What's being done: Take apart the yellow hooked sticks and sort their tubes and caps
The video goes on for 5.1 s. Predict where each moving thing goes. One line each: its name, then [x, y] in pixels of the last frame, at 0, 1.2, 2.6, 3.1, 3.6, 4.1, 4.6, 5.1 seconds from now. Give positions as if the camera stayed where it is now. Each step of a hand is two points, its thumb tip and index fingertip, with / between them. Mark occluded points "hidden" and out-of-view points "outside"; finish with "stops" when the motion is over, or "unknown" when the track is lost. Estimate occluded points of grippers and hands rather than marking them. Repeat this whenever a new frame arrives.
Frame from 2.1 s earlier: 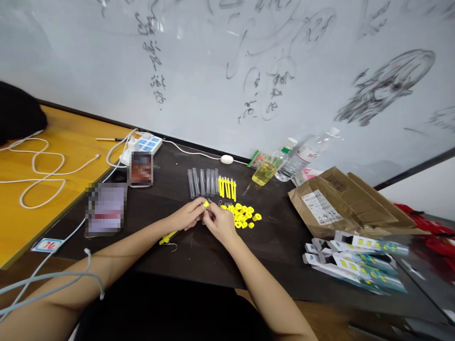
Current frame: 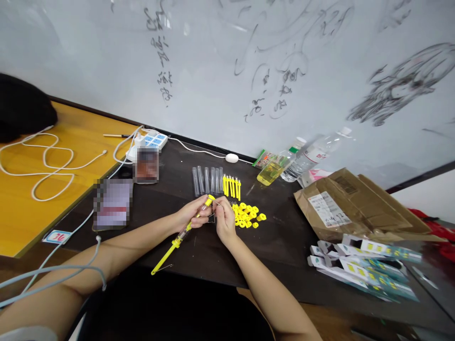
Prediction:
clear plastic tube: [193, 220] [180, 204] [178, 220] [157, 224] [150, 229] [140, 235] stops
yellow stick with spring and hook: [173, 247] [167, 251] [142, 303] [142, 303] [142, 303] [155, 297] [163, 293] [157, 297]
yellow tube cap: [210, 200] [195, 186] [193, 192] [169, 190] [178, 203] [170, 207] stops
left hand: [209, 194]/[205, 211] [194, 182]/[200, 190] [194, 186]/[201, 191] [171, 183]/[179, 189] [184, 201]/[180, 203] [166, 296]/[169, 287] [156, 291]/[160, 289] unknown
right hand: [219, 205]/[214, 213] [225, 206]/[224, 218] [148, 313]/[153, 298] [156, 274]/[159, 262] [179, 243]/[182, 243] [180, 284]/[179, 286] [172, 301]/[168, 291] [166, 319]/[175, 317]

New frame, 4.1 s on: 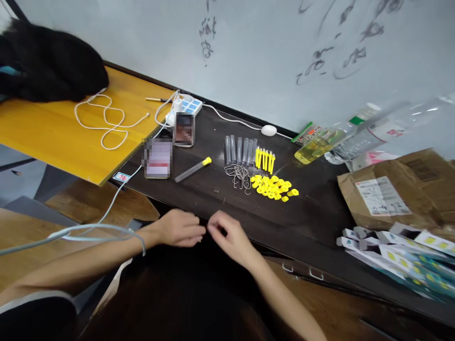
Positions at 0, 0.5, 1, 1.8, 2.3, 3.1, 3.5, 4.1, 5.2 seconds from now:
clear plastic tube: [189, 172] [189, 172] [189, 172] [189, 172] [189, 172] [189, 172] [189, 172] [200, 170] [209, 173]
yellow stick with spring and hook: [188, 233] [192, 235] [191, 232] [221, 165] [200, 153] [203, 185] [206, 187] [177, 184] [182, 173]
left hand: [199, 232]/[200, 228] [187, 232]/[189, 233] unknown
right hand: [211, 226]/[209, 228] [198, 243]/[194, 236] [198, 247]/[204, 249] [226, 182]/[224, 191] [211, 186]/[204, 185] [224, 186]/[222, 185] [225, 188]/[222, 187] [209, 179]/[200, 167] [215, 176]/[220, 177]

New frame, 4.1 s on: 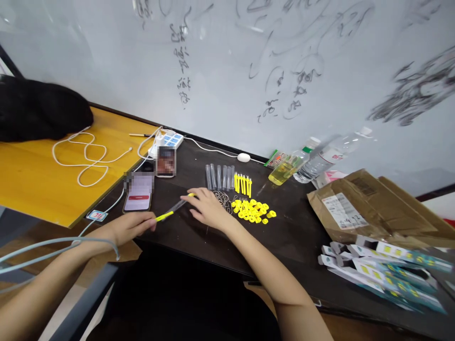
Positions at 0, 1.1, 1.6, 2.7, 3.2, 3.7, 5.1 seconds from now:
clear plastic tube: [178, 206] [189, 206] [196, 208] [224, 202] [214, 209] [219, 204] [225, 199]
yellow stick with spring and hook: [158, 219] [163, 207] [181, 210] [214, 205] [204, 211] [207, 205] [219, 198]
left hand: [159, 223]/[153, 232] [162, 209]/[158, 218] [181, 209]/[174, 219] [219, 186]/[222, 196] [211, 186]/[214, 191] [185, 202]/[183, 205] [206, 188]/[205, 188]
right hand: [191, 210]/[182, 199] [198, 206]/[203, 206] [209, 204]/[214, 205] [234, 197]/[242, 204] [222, 200]/[230, 209] [230, 195]/[238, 208] [237, 190]/[238, 199]

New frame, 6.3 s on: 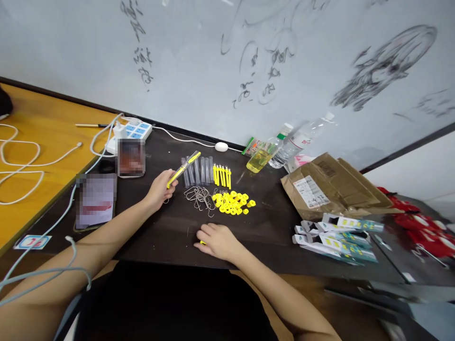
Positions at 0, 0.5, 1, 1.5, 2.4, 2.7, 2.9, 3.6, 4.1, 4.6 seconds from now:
clear plastic tube: [186, 166] [207, 184] [207, 195] [208, 194] [207, 198] [205, 190] [204, 188] [204, 185] [215, 193] [243, 183]
yellow stick with spring and hook: [180, 171] [200, 185] [201, 195] [203, 195] [201, 198] [200, 191] [199, 189] [200, 186] [205, 195] [209, 195]
yellow tube cap: [203, 242] [266, 211] [251, 210] hidden hidden hidden hidden hidden hidden hidden
left hand: [175, 172]/[176, 176] [190, 187]/[192, 188] [192, 195]/[193, 197] [191, 193]/[192, 196] [191, 194]/[191, 197] [189, 190]/[189, 193] [189, 188]/[189, 192] [189, 187]/[189, 190] [195, 192]/[197, 197] [195, 195]/[199, 204]
right hand: [201, 235]/[198, 227] [257, 208]/[261, 213] [253, 208]/[254, 204] [218, 200]/[221, 194] [225, 203]/[229, 202] [235, 191]/[234, 190] [233, 190]/[234, 187] [230, 196]/[229, 198] [218, 198]/[218, 188] [252, 181]/[246, 178]

